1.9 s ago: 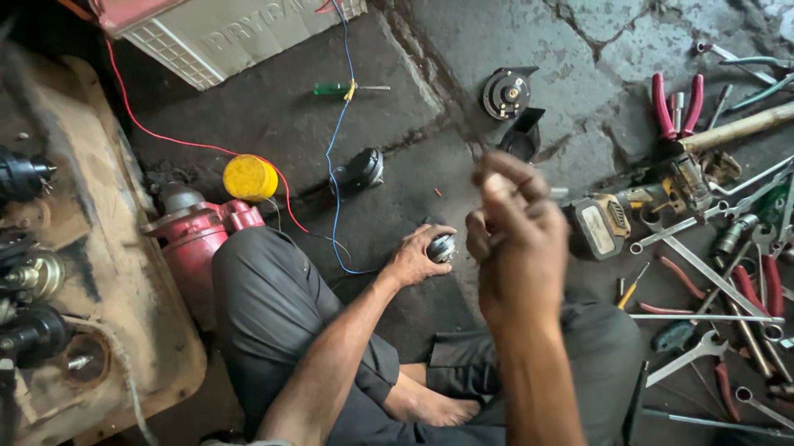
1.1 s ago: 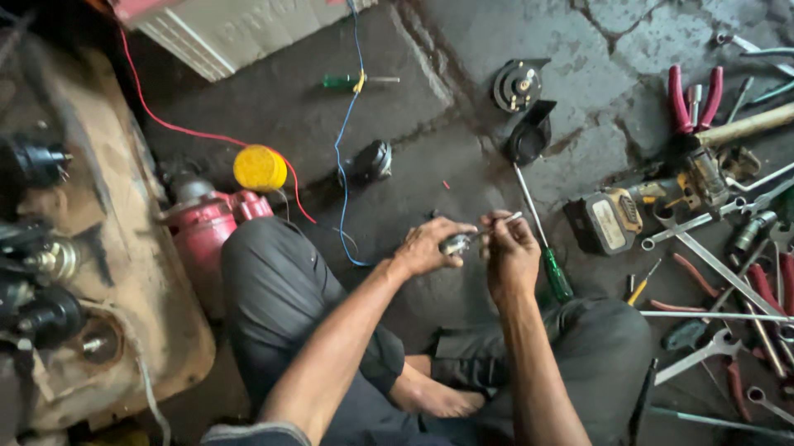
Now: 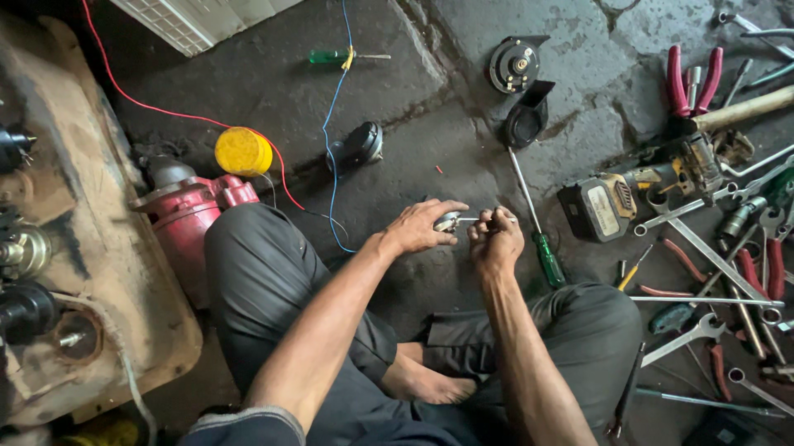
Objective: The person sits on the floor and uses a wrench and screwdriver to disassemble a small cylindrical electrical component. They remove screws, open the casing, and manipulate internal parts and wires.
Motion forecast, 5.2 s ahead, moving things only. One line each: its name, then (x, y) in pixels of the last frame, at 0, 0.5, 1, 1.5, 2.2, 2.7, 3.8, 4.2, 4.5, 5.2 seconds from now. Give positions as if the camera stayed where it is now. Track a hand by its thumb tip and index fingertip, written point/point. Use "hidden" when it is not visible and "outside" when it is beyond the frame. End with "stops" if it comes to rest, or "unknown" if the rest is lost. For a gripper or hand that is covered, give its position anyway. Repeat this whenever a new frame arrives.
small round horn with brass-coloured face: (445, 222) (434, 222) (418, 224) (432, 213) (417, 219) (416, 201) (405, 206) (401, 203) (405, 201) (411, 206)
small silver wrench: (483, 219) (461, 200) (457, 220) (462, 210) (455, 211) (451, 197) (428, 226) stops
left hand: (454, 245)/(464, 207) (440, 234)/(445, 203) (425, 246)/(436, 206) (437, 234)/(448, 197) (423, 241)/(434, 204) (422, 222)/(433, 187) (415, 224)/(422, 189) (409, 223)/(416, 188) (412, 221)/(419, 188) (418, 220)/(422, 190)
right hand: (500, 210)/(501, 207) (458, 196)/(462, 194) (472, 210)/(473, 209) (480, 199)/(478, 201) (474, 201)/(474, 199) (469, 187)/(466, 188) (424, 208)/(413, 202) (421, 207)/(409, 198) (424, 203)/(414, 196) (420, 197)/(421, 200)

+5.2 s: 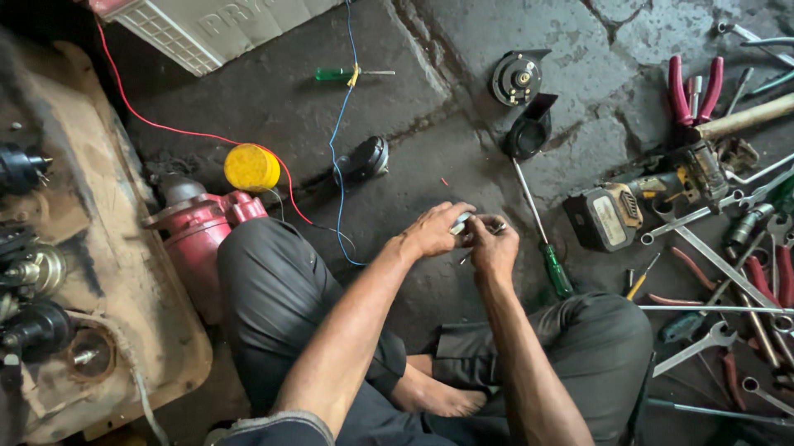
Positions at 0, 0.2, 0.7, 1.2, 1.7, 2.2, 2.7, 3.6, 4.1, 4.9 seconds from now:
small round horn with brass-coloured face: (460, 225) (460, 225) (470, 230) (475, 230) (467, 233) (463, 226) (447, 239) (442, 225) (440, 228) (450, 219)
small silver wrench: (483, 244) (482, 242) (493, 248) (500, 246) (518, 227) (505, 212) (491, 232) (476, 211) (465, 257) (487, 240)
left hand: (469, 241)/(472, 208) (469, 242)/(472, 207) (480, 247)/(480, 212) (486, 249)/(485, 214) (476, 254)/(482, 217) (469, 248)/(475, 212) (457, 262)/(462, 223) (449, 246)/(454, 211) (450, 252)/(451, 216) (460, 241)/(462, 207)
right hand: (472, 216)/(472, 220) (472, 219)/(472, 220) (482, 225)/(481, 226) (488, 227)/(486, 228) (540, 216)/(526, 213) (512, 200)/(504, 208) (524, 211)/(506, 223) (486, 201)/(474, 217) (462, 231)/(456, 239) (477, 218)/(474, 217)

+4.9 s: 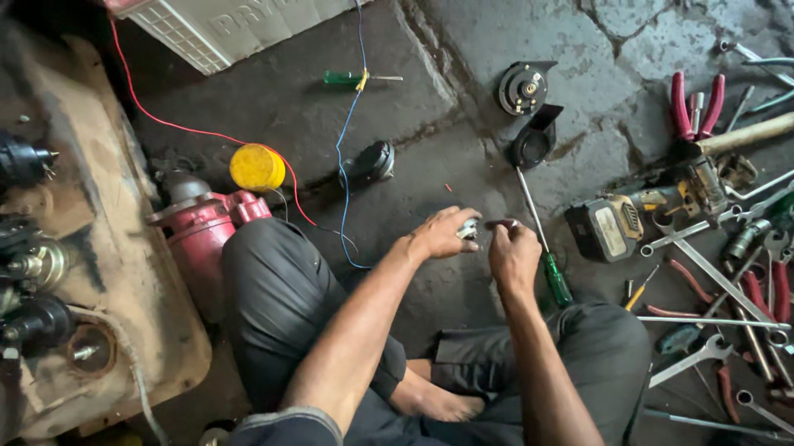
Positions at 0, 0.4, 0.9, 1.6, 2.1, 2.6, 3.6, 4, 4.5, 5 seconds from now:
small round horn with brass-coloured face: (466, 229) (455, 226) (453, 225) (429, 258) (443, 253) (424, 245) (433, 242) (419, 252) (408, 266) (410, 262)
small silver wrench: (502, 250) (480, 247) (486, 243) (530, 294) (538, 258) (509, 260) (517, 252) (495, 252) (465, 267) (458, 265)
left hand: (476, 250)/(478, 217) (464, 246)/(466, 213) (461, 246)/(463, 215) (444, 260)/(428, 229) (449, 256)/(446, 232) (431, 229)/(419, 198) (443, 258)/(428, 207) (430, 273)/(415, 216) (412, 283)/(402, 222) (423, 286)/(411, 231)
right hand: (494, 229)/(490, 228) (479, 222)/(475, 220) (476, 225)/(473, 224) (533, 272)/(520, 271) (529, 253)/(535, 236) (506, 262)/(512, 237) (511, 258)/(517, 224) (489, 254)/(490, 222) (466, 278)/(468, 268) (450, 273)/(464, 270)

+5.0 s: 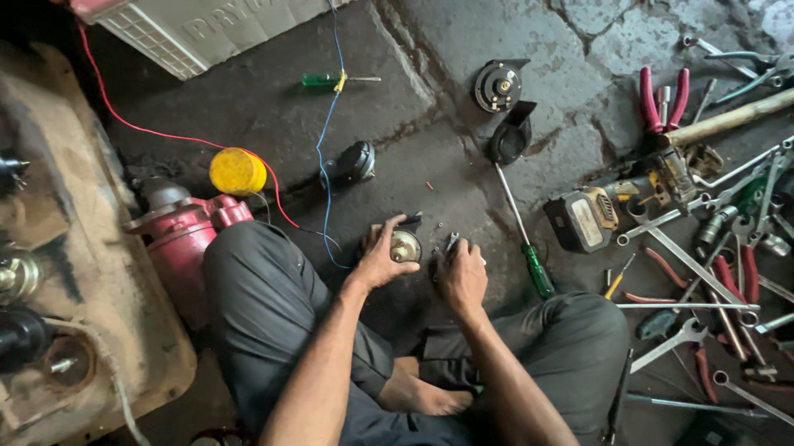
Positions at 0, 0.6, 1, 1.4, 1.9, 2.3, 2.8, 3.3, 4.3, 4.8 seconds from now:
small round horn with brass-coloured face: (402, 247) (389, 253) (380, 250) (360, 245) (349, 275) (332, 269) (336, 259) (331, 259) stops
small silver wrench: (450, 248) (432, 261) (404, 277) (386, 268) (377, 259) (351, 290) (347, 284) (356, 272) (373, 249) (382, 240)
left hand: (416, 270)/(401, 216) (393, 276)/(396, 224) (383, 274)/(389, 227) (362, 272)/(368, 223) (347, 299)/(358, 250) (333, 294)/(342, 247) (336, 283)/(345, 237) (333, 280)/(342, 236) (329, 287)/(339, 242) (326, 290)/(336, 241)
right hand: (442, 256)/(457, 252) (429, 270)/(436, 268) (405, 283)/(409, 276) (392, 274)/(388, 271) (371, 275)/(372, 271) (343, 295)/(344, 298) (345, 283)/(334, 290) (346, 241)/(349, 239) (361, 280)/(359, 256) (368, 257)/(356, 257)

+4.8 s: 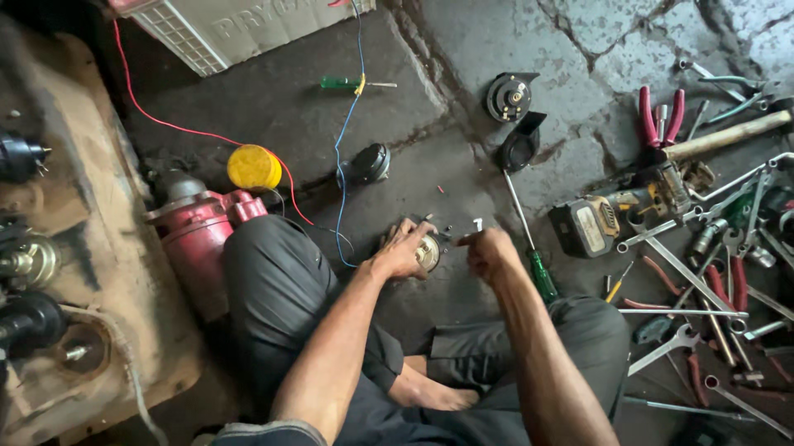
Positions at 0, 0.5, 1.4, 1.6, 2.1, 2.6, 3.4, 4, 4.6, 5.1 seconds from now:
small round horn with brass-coloured face: (426, 253) (429, 255) (415, 247) (407, 242) (391, 264) (408, 255) (402, 252) stops
small silver wrench: (478, 230) (474, 259) (435, 257) (428, 253) (423, 267) (434, 272) (433, 261) (421, 272) (432, 258) (429, 245)
left hand: (423, 278)/(434, 230) (427, 276)/(434, 227) (414, 267)/(424, 225) (405, 267)/(417, 224) (377, 281)/(407, 237) (406, 287)/(415, 230) (399, 280)/(409, 228) stops
right hand: (464, 246)/(449, 247) (467, 258)/(459, 262) (434, 254)/(440, 265) (426, 251)/(432, 261) (425, 269)/(427, 270) (433, 269)/(432, 287) (429, 264)/(431, 262) (417, 271)/(419, 282) (428, 257)/(435, 260) (420, 256)/(428, 239)

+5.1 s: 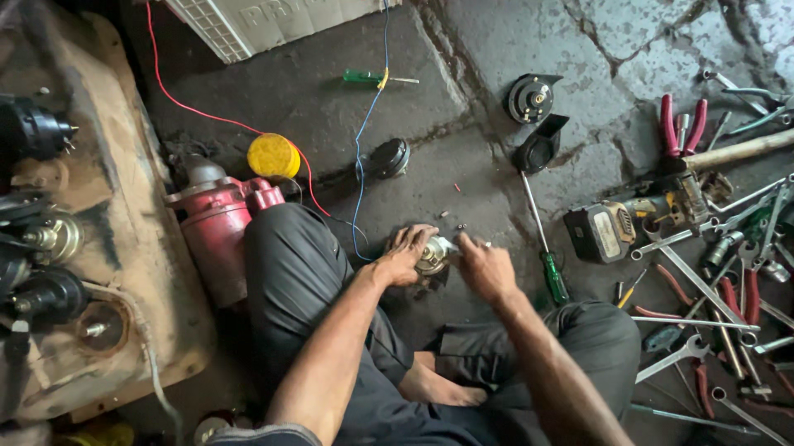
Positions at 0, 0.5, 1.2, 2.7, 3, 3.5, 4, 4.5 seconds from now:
small silver wrench: (462, 248) (460, 250) (464, 256) (480, 235) (459, 247) (470, 241) (491, 234) (504, 259)
left hand: (426, 283)/(436, 229) (419, 280)/(438, 232) (425, 282)/(444, 229) (421, 280)/(438, 231) (423, 277)/(440, 228) (422, 273)/(442, 228) (427, 281)/(443, 229) (436, 284)/(451, 241)
right hand: (452, 258)/(461, 241) (457, 258)/(470, 247) (463, 260)/(474, 251) (464, 246)/(480, 242) (457, 254)/(468, 246) (465, 249)/(477, 244) (478, 243)/(489, 245) (493, 264)/(506, 268)

